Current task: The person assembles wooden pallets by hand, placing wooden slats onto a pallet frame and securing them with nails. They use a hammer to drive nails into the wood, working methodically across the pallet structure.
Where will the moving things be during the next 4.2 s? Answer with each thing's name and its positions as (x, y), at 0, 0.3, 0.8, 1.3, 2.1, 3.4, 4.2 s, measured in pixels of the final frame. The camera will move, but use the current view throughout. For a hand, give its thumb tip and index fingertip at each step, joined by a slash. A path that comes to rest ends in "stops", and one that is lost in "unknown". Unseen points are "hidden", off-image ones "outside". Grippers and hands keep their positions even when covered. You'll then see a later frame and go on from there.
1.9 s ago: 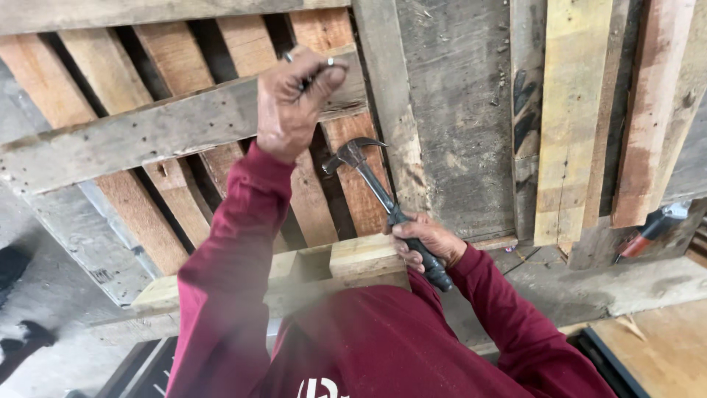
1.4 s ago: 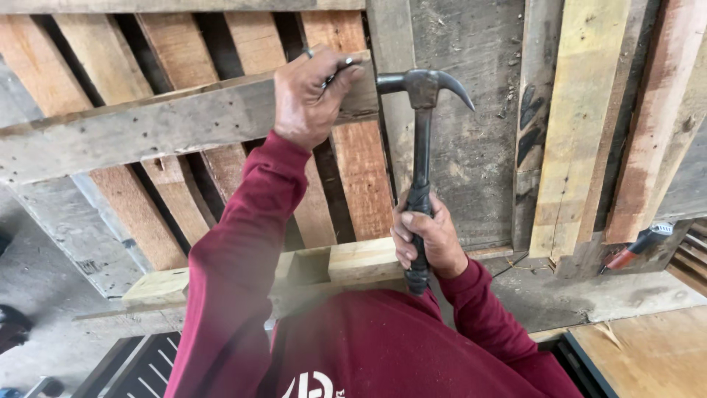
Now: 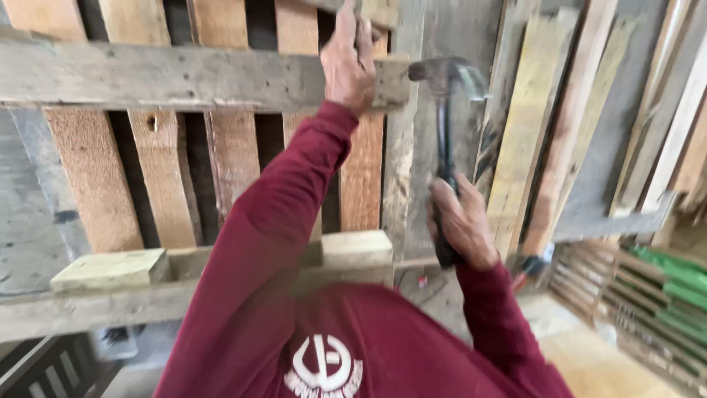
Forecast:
claw hammer with black grip: (445, 144) (477, 156) (548, 183) (654, 223) (433, 128) (442, 129) (611, 155)
bunch of dark nails: (368, 36) (351, 14) (338, 3) (336, 18) (360, 66) outside outside
left hand: (362, 23)/(360, 1) (359, 16)/(359, 7) (346, 12)/outside (350, 16)/(349, 18) (377, 68)/(375, 60) (314, 6)/(314, 2) outside
right hand: (447, 181)/(443, 185) (549, 162)/(535, 154) (637, 237)/(612, 212) (598, 221)/(568, 185) (426, 180)/(425, 183) (445, 174)/(443, 187) (487, 199)/(472, 175)

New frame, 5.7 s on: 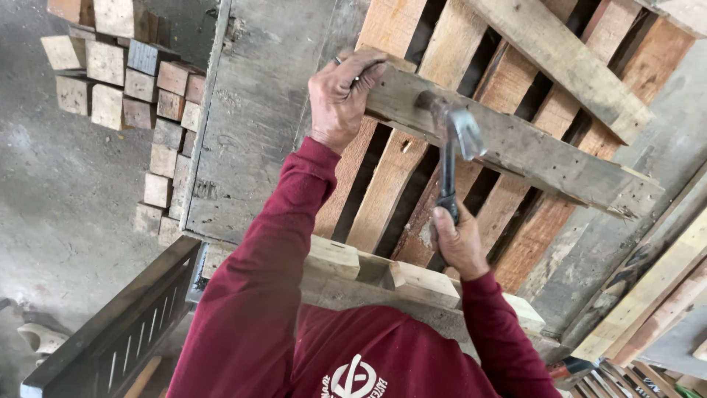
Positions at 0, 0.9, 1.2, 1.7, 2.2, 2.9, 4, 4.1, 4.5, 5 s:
claw hammer with black grip: (447, 171) (446, 156) (469, 135) (468, 149) (658, 268) (424, 116) (456, 160) (451, 155) (424, 151) (409, 144)
bunch of dark nails: (362, 75) (364, 57) (370, 54) (343, 44) (344, 42) hidden (311, 79) (305, 90) (324, 71) (337, 75)
left hand: (381, 64)/(380, 53) (383, 55)/(382, 45) (386, 52)/(384, 42) (358, 32)/(356, 49) (346, 29)/(349, 44) (336, 25)/(336, 36) (292, 58)/(307, 55) (289, 61)/(306, 58) (340, 66)/(340, 59) (347, 70)/(347, 57)
right hand: (439, 210)/(438, 212) (437, 197)/(440, 199) (450, 204)/(446, 194) (450, 207)/(447, 205) (618, 278)/(605, 225) (453, 151)/(446, 151) (445, 205)/(442, 205) (446, 209)/(442, 208) (415, 196)/(414, 196) (411, 208)/(410, 198)

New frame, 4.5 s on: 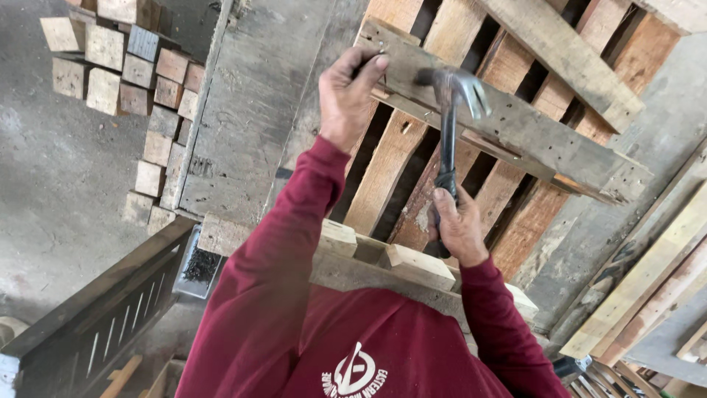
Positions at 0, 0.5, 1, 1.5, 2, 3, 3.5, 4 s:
claw hammer with black grip: (447, 149) (439, 139) (471, 119) (458, 101) (430, 125) (560, 247) (537, 244) (536, 243)
bunch of dark nails: (366, 64) (376, 69) hidden hidden hidden (498, 191) (530, 202) (536, 204)
left hand: (382, 60)/(382, 54) (386, 66)/(388, 53) (344, 8)/(330, 2) outside (335, 13)/(321, 6) (502, 169)/(512, 163) (541, 182)/(542, 184) (548, 187)/(545, 190)
right hand: (436, 191)/(432, 193) (438, 198)/(434, 192) (480, 177)/(476, 176) (471, 147)/(465, 155) (443, 169)/(444, 172) (535, 271)/(522, 274) (514, 274)/(501, 275) (517, 272)/(498, 273)

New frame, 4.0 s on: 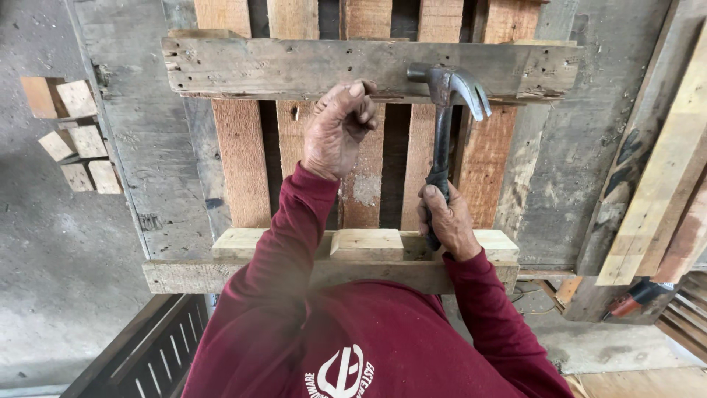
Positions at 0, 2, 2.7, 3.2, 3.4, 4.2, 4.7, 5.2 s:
claw hammer with black grip: (442, 144) (441, 116) (665, 148) (488, 69) (536, 127) (500, 82) (573, 124) (610, 115)
bunch of dark nails: (359, 111) outside outside (326, 1) (324, 5) (339, 0) outside hidden
left hand: (351, 88)/(364, 91) outside outside outside (348, 4)/(352, 1) (350, 1)/outside outside outside
right hand: (429, 186)/(423, 195) (458, 151)/(458, 164) (662, 180)/(596, 165) (465, 160)/(463, 156) (458, 163)/(460, 148) (476, 168)/(474, 149) (577, 144)/(541, 143) (542, 158)/(543, 134)

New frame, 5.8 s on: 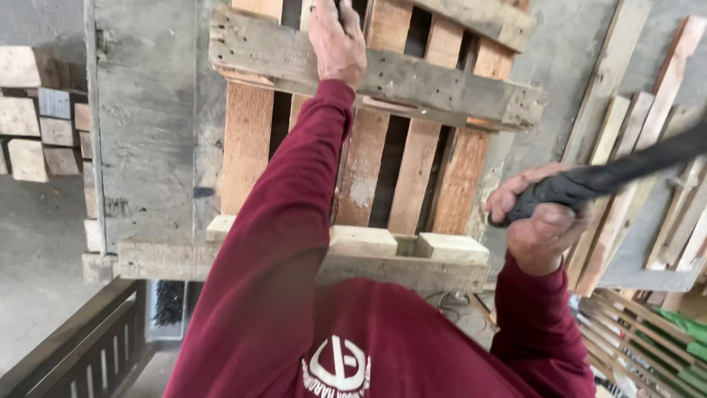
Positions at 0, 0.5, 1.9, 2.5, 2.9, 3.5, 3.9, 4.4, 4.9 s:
claw hammer with black grip: (630, 168) (440, 155) (378, 250) (368, 271) (375, 175) (430, 256) (432, 265) (429, 278) (399, 229)
wooden pallet: (373, 86) (373, 86) (373, 215) (282, 199) (300, 174) (344, 230) (337, 230) (347, 232) (367, 210)
right hand: (535, 210)/(524, 184) (434, 195)/(430, 196) (396, 291)/(411, 275) (356, 319)/(362, 298) (367, 205)/(370, 191) (420, 284)/(423, 266) (422, 294)/(429, 286) (411, 302)/(426, 299) (369, 246)/(378, 240)

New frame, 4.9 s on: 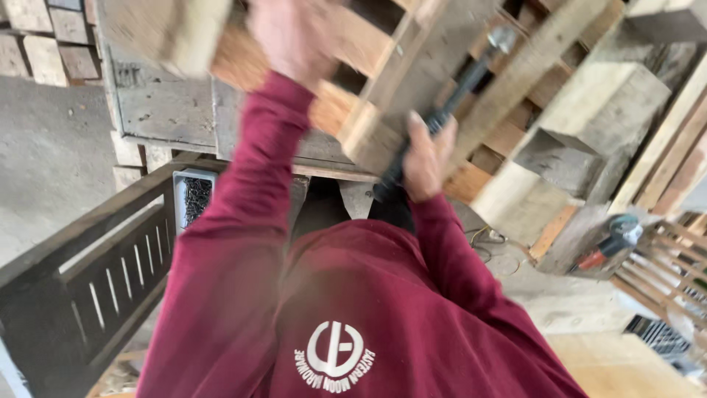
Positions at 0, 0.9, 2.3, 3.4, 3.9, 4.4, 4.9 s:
claw hammer with black grip: (453, 102) (548, 81) (406, 184) (462, 246) (457, 275) (450, 279) (461, 280)
wooden pallet: (425, 50) (406, 75) (388, 144) (433, 128) (423, 126) (419, 146) (419, 146)
left hand: (397, 25)/(372, 2) (470, 185)/(464, 157) (231, 236)/(255, 228) (308, 111)/(301, 97) (461, 118)/(445, 113) (421, 115)/(408, 116) (408, 117)/(408, 121)
right hand: (416, 120)/(426, 119) (528, 115)/(552, 119) (405, 221)/(419, 204) (448, 255)/(450, 258) (467, 283)/(479, 272) (474, 274)/(491, 265) (474, 278)/(478, 267)

